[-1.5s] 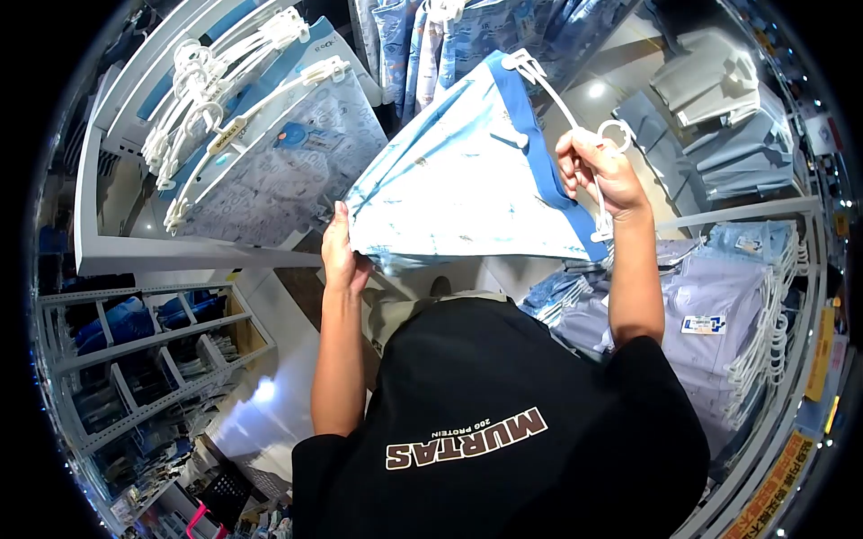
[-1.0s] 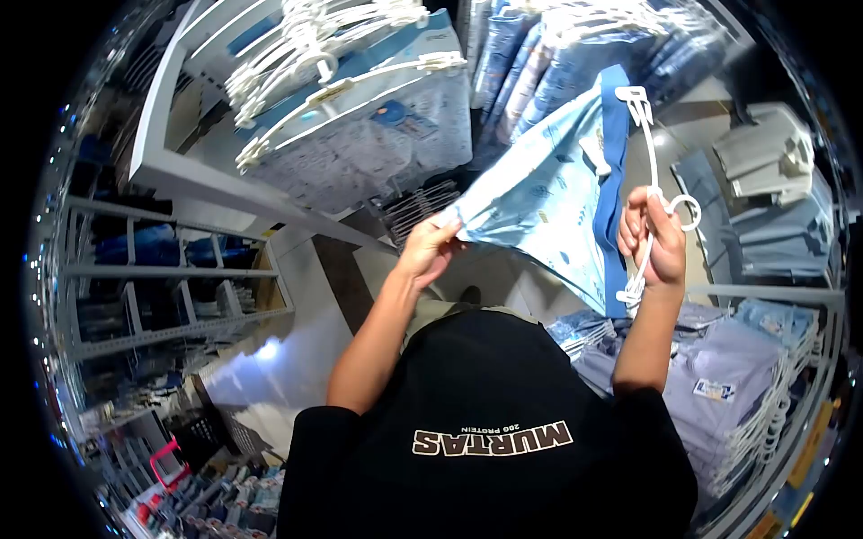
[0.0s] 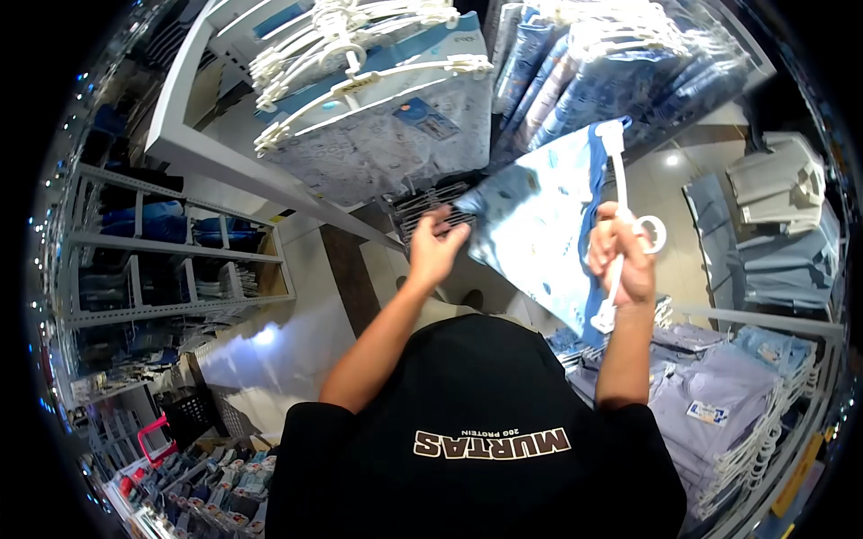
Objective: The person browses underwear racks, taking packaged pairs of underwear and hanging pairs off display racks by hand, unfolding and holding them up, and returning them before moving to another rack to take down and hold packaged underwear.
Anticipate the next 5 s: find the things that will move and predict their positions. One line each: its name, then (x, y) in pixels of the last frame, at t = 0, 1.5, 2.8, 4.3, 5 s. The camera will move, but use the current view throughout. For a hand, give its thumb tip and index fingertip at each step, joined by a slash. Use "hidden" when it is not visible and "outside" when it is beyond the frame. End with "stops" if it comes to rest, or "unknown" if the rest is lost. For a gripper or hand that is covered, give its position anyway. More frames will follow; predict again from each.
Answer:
light blue boxer briefs with dark blue waistband on hanger: (546, 222) (413, 244) hidden (360, 257) (377, 244)
pale grey printed underwear on hanger: (391, 141) (351, 149) (434, 275) (401, 262) (404, 267)
left hand: (461, 222)/(452, 210) (426, 281)/(420, 264) (400, 254)/(408, 259) (413, 280)/(424, 278) (398, 270)/(395, 279)
right hand: (622, 220)/(601, 208) (369, 89)/(365, 63) (447, 190)/(425, 186) (417, 215)/(425, 203) (427, 231)/(444, 212)

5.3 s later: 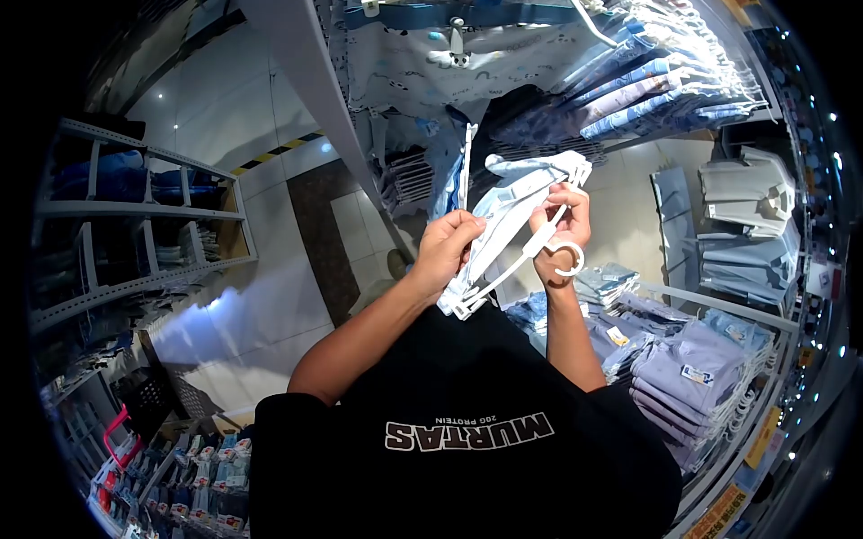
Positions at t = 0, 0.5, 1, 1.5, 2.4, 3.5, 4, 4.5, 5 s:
light blue boxer briefs with dark blue waistband on hanger: (452, 186) (464, 184) (477, 169) (473, 167) hidden (487, 198) (483, 211) (450, 109) (438, 85)
pale grey printed underwear on hanger: (506, 222) (500, 220) (495, 232) (465, 243) (483, 170) (468, 67) (468, 67) hidden hidden
left hand: (481, 219)/(484, 231) (481, 215)/(485, 229) (477, 222)/(480, 235) (459, 208)/(460, 224) (457, 250)/(455, 228) (442, 239)/(441, 238) (474, 219)/(471, 196) (412, 243)/(409, 236) (374, 265)/(375, 267)
right hand: (538, 209)/(550, 196) (521, 210)/(534, 185) (520, 214)/(530, 194) (497, 234)/(526, 235) (553, 182)/(559, 177) (579, 83)/(591, 68) (521, 200)/(528, 197) (581, 22)/(576, 18) (574, 103)/(588, 94)

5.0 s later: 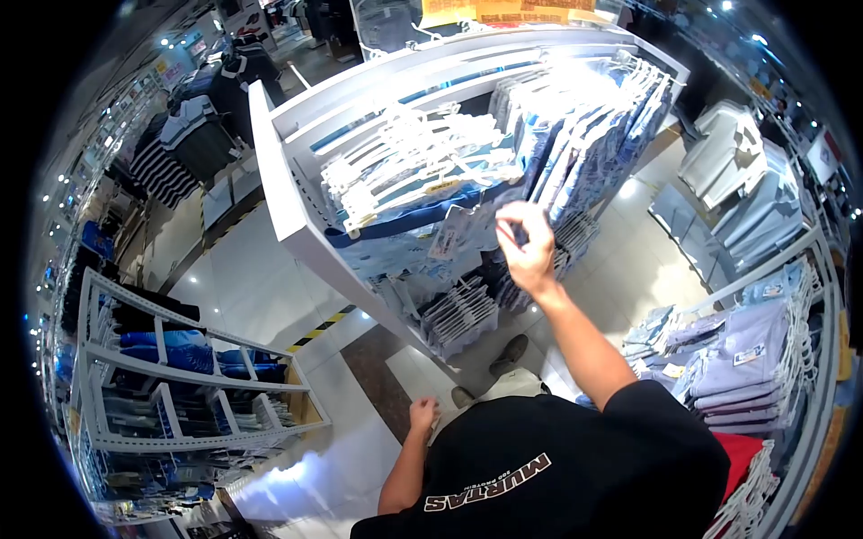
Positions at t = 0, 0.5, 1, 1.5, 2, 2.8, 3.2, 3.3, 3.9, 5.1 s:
blue patterned boxer briefs on hanger: hidden (598, 167) (598, 167) (598, 167) (612, 150) (615, 222) (617, 242) (624, 246) (616, 248) (610, 246)
left hand: (434, 400)/(436, 402) (429, 422)/(430, 428) (544, 249)/(538, 246) (618, 127)/(614, 111) (636, 122)/(629, 119) (669, 258)/(662, 241) (610, 247)/(597, 236) (621, 236)/(622, 234) (615, 233)/(614, 233) (642, 243)/(628, 235)
right hand: (500, 226)/(504, 215) (567, 374)/(570, 374) (563, 324)/(565, 324) (608, 329)/(610, 334) (586, 296)/(587, 296) (642, 223)/(637, 220) (671, 213)/(665, 212) (664, 211)/(661, 213) (662, 205)/(652, 203) (631, 230)/(633, 236)

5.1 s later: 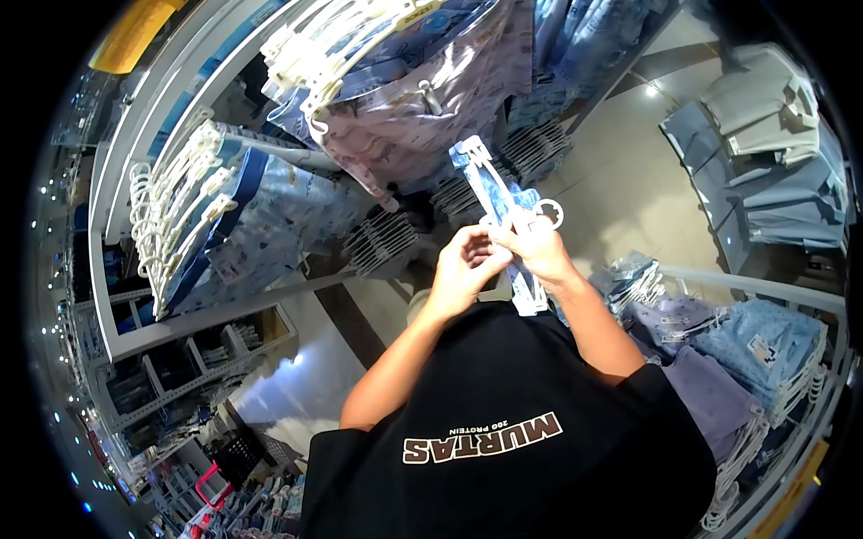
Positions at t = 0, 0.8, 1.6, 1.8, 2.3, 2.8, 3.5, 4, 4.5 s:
blue patterned boxer briefs on hanger: (506, 216) (485, 231) (469, 229) (468, 195) (458, 214) (463, 216) (465, 214) (483, 183) (499, 208)
left hand: (507, 256)/(496, 231) (474, 243)/(475, 235) (475, 225)/(480, 224) (479, 210)/(483, 208) (462, 205)/(470, 205) (433, 211)/(471, 216) (456, 198)/(482, 200) (476, 194)/(502, 191) (483, 236)/(482, 227)
right hand: (494, 230)/(499, 237) (488, 242)/(497, 236) (531, 211)/(536, 205) (521, 219)/(517, 227) (491, 270)/(486, 235) (449, 292)/(454, 200) (464, 276)/(470, 211) (505, 243)/(507, 219) (489, 145)/(488, 121)

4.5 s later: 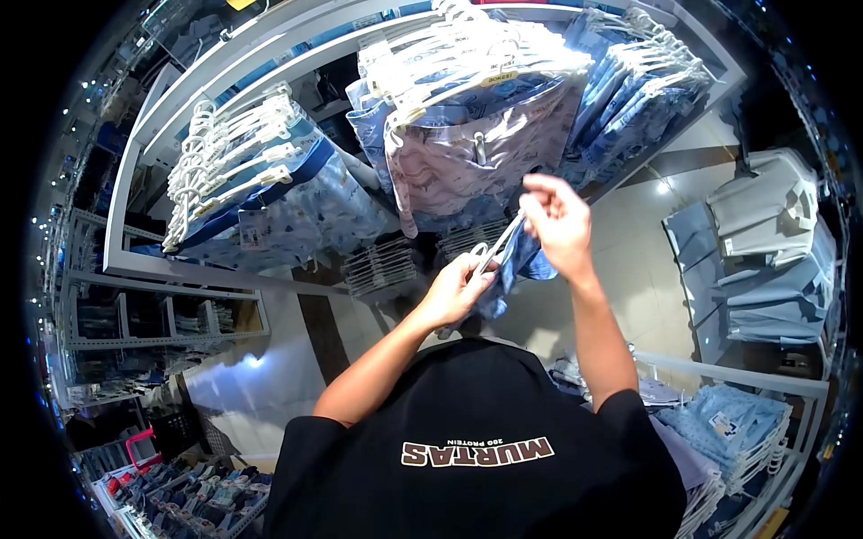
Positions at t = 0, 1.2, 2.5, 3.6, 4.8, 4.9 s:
blue patterned boxer briefs on hanger: (510, 259) (474, 256) (492, 230) (499, 249) (473, 211) (482, 224)
pale lilac printed underwear on hanger: (479, 155) (607, 300) (573, 302) (580, 306) (505, 264) (504, 268)
left hand: (493, 277)/(493, 271) (496, 254)/(496, 268) (531, 253)/(516, 257) (538, 294)/(507, 295) (488, 237)/(493, 258) (495, 245)/(503, 264)
right hand: (522, 200)/(526, 181) (686, 196)/(663, 178) (664, 202)/(641, 184) (671, 212)/(645, 187) (521, 228)/(520, 211) (518, 234)/(510, 213)

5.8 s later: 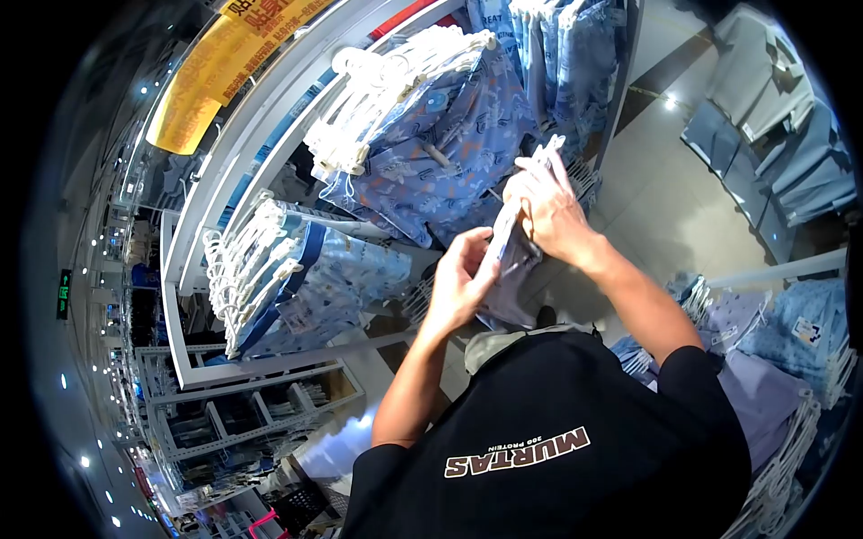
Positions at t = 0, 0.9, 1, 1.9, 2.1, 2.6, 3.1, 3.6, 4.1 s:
blue patterned boxer briefs on hanger: (507, 222) (397, 142) (394, 141) (383, 142) (390, 129) hidden hidden hidden hidden
pale lilac printed underwear on hanger: (515, 263) (445, 197) (445, 194) (442, 184) (446, 177) (482, 147) stops
blue and white camouflage briefs on hanger: hidden hidden hidden (590, 55) (590, 55) (590, 55) (576, 45) (659, 90) (690, 143)
left hand: (499, 262)/(490, 232) (384, 175)/(364, 160) (383, 176)/(366, 161) (377, 191)/(351, 176) (378, 187)/(347, 171) (513, 160)/(460, 158) (590, 64)/(578, 67) (670, 117)/(665, 94) (712, 151)/(703, 151)
right hand: (520, 204)/(517, 199) (430, 98)/(418, 76) (430, 101)/(418, 83) (428, 107)/(411, 82) (463, 88)/(447, 61) (625, 12)/outside outside (661, 13)/(660, 9) (689, 65)/(669, 66)

